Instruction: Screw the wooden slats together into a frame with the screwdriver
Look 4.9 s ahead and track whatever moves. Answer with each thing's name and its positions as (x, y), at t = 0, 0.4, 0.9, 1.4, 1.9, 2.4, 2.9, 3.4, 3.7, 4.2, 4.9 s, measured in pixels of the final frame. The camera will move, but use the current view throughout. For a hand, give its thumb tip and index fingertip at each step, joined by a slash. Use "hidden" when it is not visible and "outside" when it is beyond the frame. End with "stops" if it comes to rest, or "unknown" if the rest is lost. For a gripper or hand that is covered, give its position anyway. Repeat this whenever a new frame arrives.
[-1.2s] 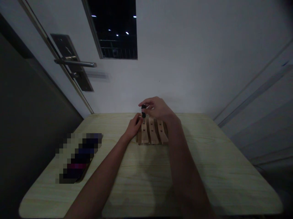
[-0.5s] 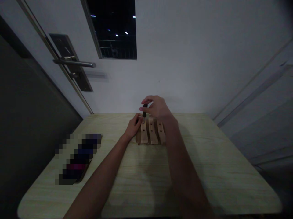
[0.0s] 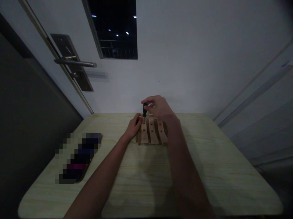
right hand: (145, 107)/(141, 104) (140, 109)/(145, 108) (143, 109)/(140, 107) (141, 108)/(142, 106) (138, 108)/(145, 107) (139, 108)/(142, 109) (144, 110)/(140, 108) (141, 109)/(147, 109) (142, 109)/(141, 108) (145, 113)/(138, 111) (142, 112)/(140, 110)

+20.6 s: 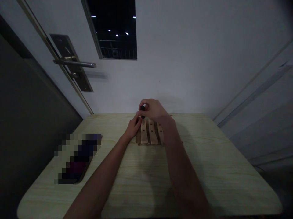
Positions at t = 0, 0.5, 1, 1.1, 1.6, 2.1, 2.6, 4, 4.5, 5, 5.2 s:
right hand: (138, 112)/(140, 111) (141, 108)/(137, 106) (143, 107)/(139, 105) (142, 107)/(140, 105) (139, 109)/(146, 108) (143, 109)/(138, 107) (142, 110)/(140, 108) (137, 111)/(143, 110) (141, 111)/(137, 107) (141, 113)/(139, 110) (140, 112)/(140, 111)

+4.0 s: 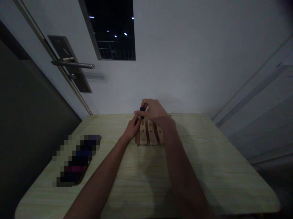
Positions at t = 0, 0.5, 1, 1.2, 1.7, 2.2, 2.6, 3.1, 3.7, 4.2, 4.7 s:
right hand: (136, 112)/(142, 111) (140, 112)/(136, 108) (140, 113)/(138, 110) (139, 113)/(139, 112) (143, 110)/(136, 107) (139, 111)/(140, 111) (141, 111)/(138, 109) (143, 110)/(137, 107) (146, 111)/(136, 109) stops

